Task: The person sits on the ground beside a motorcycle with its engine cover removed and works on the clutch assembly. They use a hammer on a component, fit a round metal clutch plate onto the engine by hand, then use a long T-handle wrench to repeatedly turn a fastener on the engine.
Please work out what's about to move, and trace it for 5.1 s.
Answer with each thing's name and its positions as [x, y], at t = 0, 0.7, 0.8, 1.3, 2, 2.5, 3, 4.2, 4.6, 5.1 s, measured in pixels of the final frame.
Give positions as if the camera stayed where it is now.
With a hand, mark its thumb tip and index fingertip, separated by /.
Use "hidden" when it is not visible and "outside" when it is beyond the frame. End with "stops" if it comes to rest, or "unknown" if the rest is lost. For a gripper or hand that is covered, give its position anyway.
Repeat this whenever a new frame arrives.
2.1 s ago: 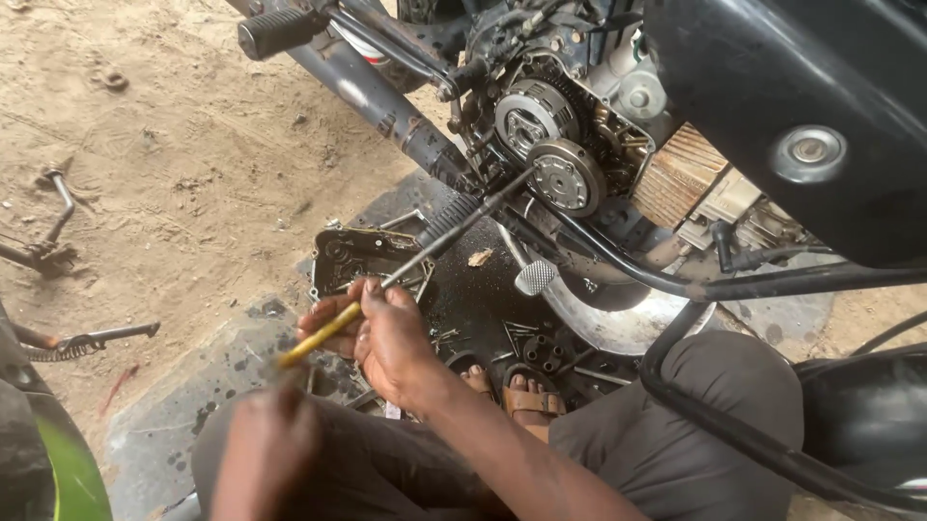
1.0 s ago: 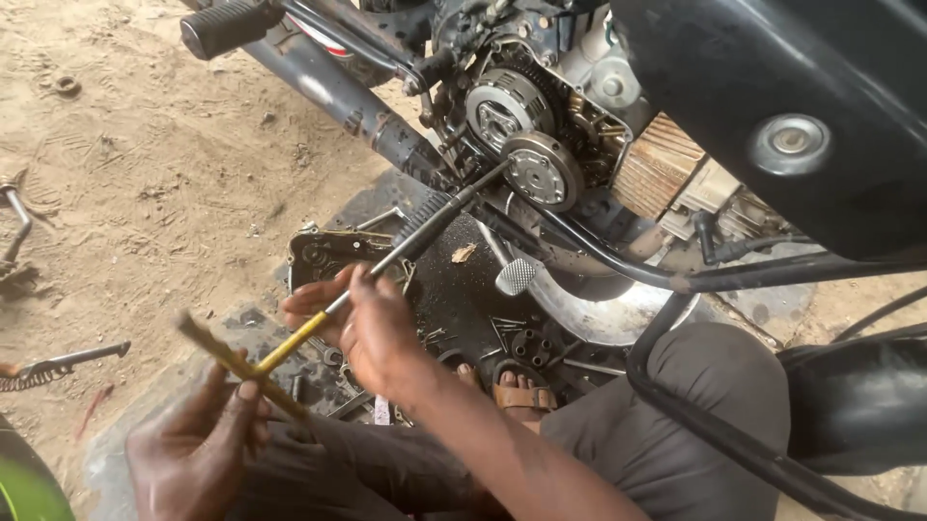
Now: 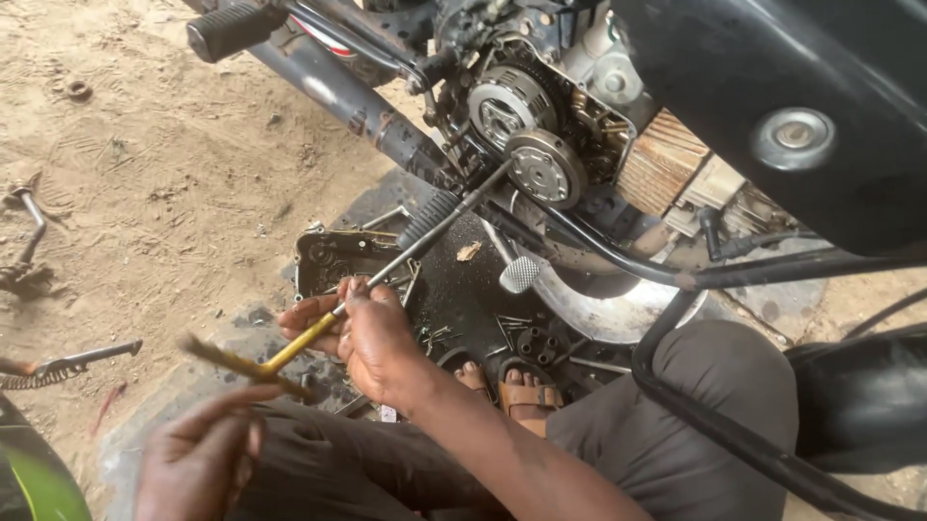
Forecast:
yellow T-handle wrench: [375, 279] [364, 275] [365, 270] [321, 261] [283, 251] [277, 252] [271, 242] [360, 286] [373, 294] [387, 291]
small metal screw: hidden hidden hidden hidden hidden hidden hidden [515, 199] [539, 183] [545, 188]
left hand: [249, 422]/[272, 394] [283, 348]/[275, 322] [289, 335]/[291, 317] [245, 341]/[257, 326] [208, 347]/[215, 331] [205, 346]/[213, 328] [201, 341]/[210, 324] [258, 357]/[272, 342] [276, 354]/[290, 341] [283, 352]/[294, 339]
right hand: [352, 275]/[328, 293] [340, 272]/[321, 293] [334, 290]/[320, 298] [362, 299]/[358, 297] [352, 291]/[351, 292] [354, 290]/[349, 293] [333, 276]/[336, 278] [539, 198]/[540, 195] [553, 187]/[547, 181] [550, 186]/[546, 180]

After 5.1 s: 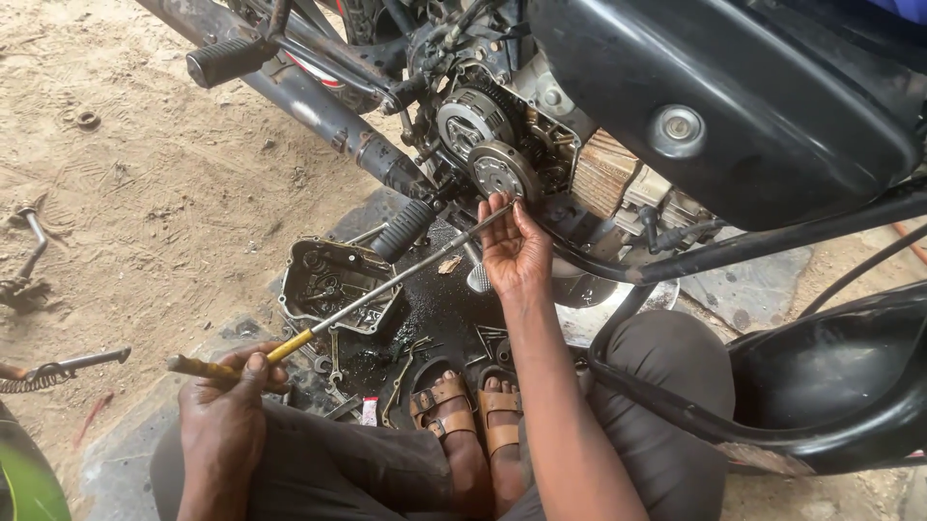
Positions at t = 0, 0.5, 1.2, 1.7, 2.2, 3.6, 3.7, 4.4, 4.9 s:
yellow T-handle wrench: [362, 301] [374, 301] [383, 301] [383, 309] [413, 314] [408, 333] [405, 333] [391, 318] [400, 328]
left hand: [260, 358]/[272, 346] [281, 364]/[293, 351] [296, 360]/[310, 349] [310, 379]/[313, 359] [327, 413]/[307, 390] [287, 444]/[290, 419] [283, 439]/[288, 417] unknown
right hand: [517, 202]/[514, 197] [520, 202]/[511, 198] [518, 201]/[506, 198] [421, 275]/[398, 277] [398, 325]/[379, 339] [386, 339]/[369, 350] [386, 337]/[367, 347] [357, 345]/[333, 354] [374, 336]/[350, 351]

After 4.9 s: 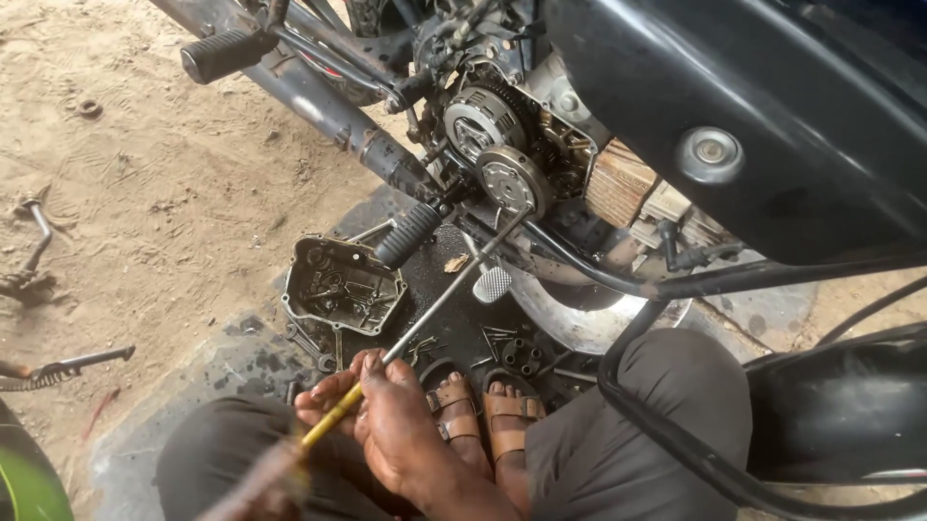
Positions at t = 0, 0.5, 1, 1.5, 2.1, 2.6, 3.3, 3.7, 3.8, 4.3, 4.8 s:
left hand: [275, 474]/[278, 447] [286, 492]/[289, 476] [309, 463]/[305, 452] [317, 395]/[339, 395] [346, 385]/[346, 384] [363, 395]/[357, 377] [271, 396]/[295, 392] [314, 380]/[332, 371] [303, 377]/[317, 366] [367, 411]/[364, 378] [295, 421]/[301, 413]
right hand: [377, 353]/[352, 369] [386, 344]/[367, 359] [392, 335]/[372, 354] [440, 290]/[426, 332] [518, 153]/[499, 146] [532, 213]/[550, 219] [504, 237]/[489, 244] [499, 236]/[487, 244] [497, 238]/[488, 244] [499, 239]/[489, 248] [494, 245]/[489, 251]

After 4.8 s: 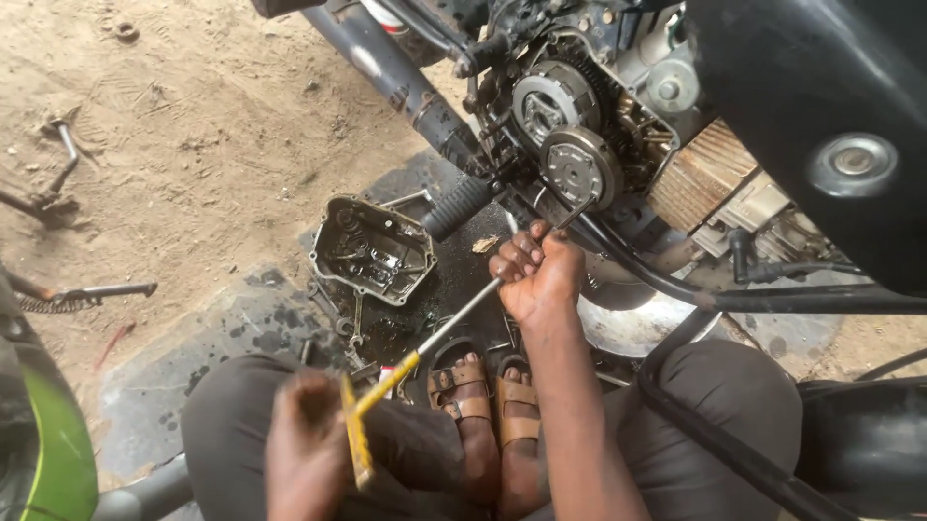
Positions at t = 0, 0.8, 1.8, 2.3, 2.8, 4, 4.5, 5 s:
yellow T-handle wrench: [456, 317] [465, 314] [450, 301] [439, 298] [443, 295] [452, 285] [451, 290] [449, 295]
left hand: [322, 381]/[326, 373] [375, 363]/[380, 370] [352, 340]/[356, 343] [340, 355]/[341, 346] [340, 351]/[342, 345] [342, 435]/[333, 378] [330, 474]/[343, 434] [322, 436]/[341, 423]
right hand: [544, 225]/[541, 230] [624, 115]/[602, 141] [617, 138]/[597, 146] [575, 179]/[556, 174] [562, 175]/[551, 171] [444, 278]/[419, 297] [457, 266]/[434, 284] [466, 259]/[448, 277]

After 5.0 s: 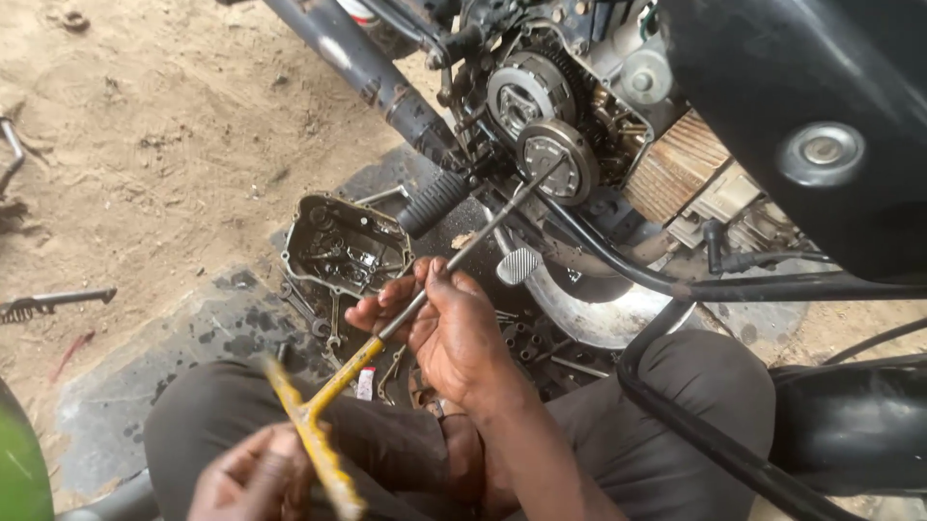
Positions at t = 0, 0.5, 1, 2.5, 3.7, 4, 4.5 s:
left hand: [297, 445]/[317, 431] [337, 414]/[334, 397] [283, 406]/[298, 402] [360, 348]/[356, 325] [351, 366]/[342, 343] [364, 364]/[374, 350] [367, 360]/[381, 353]
right hand: [437, 260]/[419, 278] [445, 254]/[423, 272] [446, 258]/[436, 272] [586, 153]/[576, 136] stops

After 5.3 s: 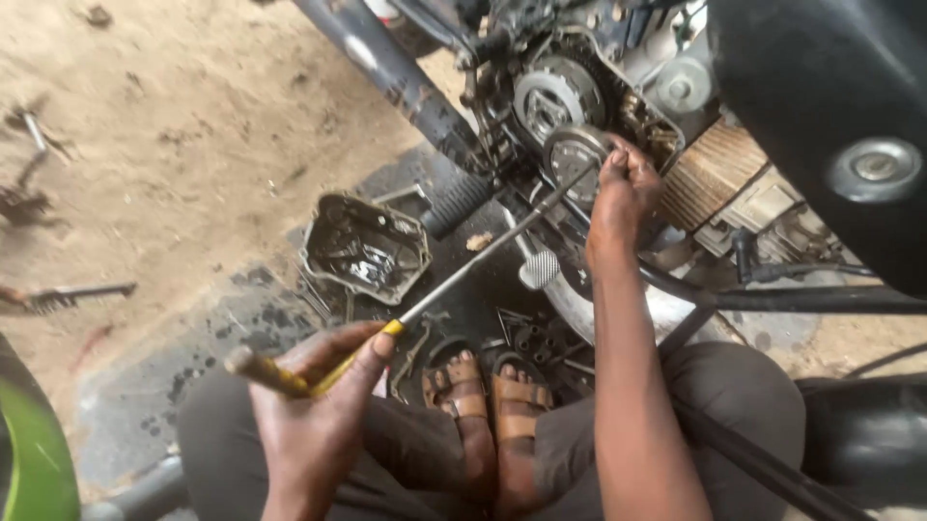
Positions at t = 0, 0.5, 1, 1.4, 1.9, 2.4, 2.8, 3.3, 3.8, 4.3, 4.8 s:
yellow T-handle wrench: [450, 281] [454, 294] [452, 288] [452, 285] [409, 277] [425, 272] stops
left hand: [387, 347]/[381, 332] [391, 360]/[406, 341] [387, 367]/[380, 339] [379, 359]/[374, 336] [344, 347]/[356, 321] [357, 335]/[371, 316] [353, 333]/[368, 314] [351, 329]/[368, 312] [357, 316]/[356, 303] [365, 325]/[357, 291] [277, 387]/[321, 396]
right hand: [612, 150]/[605, 133] [618, 132]/[602, 133] [611, 128]/[596, 129] [612, 128]/[594, 131] [591, 190]/[606, 190] [527, 177]/[525, 166] [528, 176]/[528, 164] [528, 176]/[530, 164] [623, 128]/[613, 136] [427, 202]/[428, 211] [366, 241]/[394, 278]

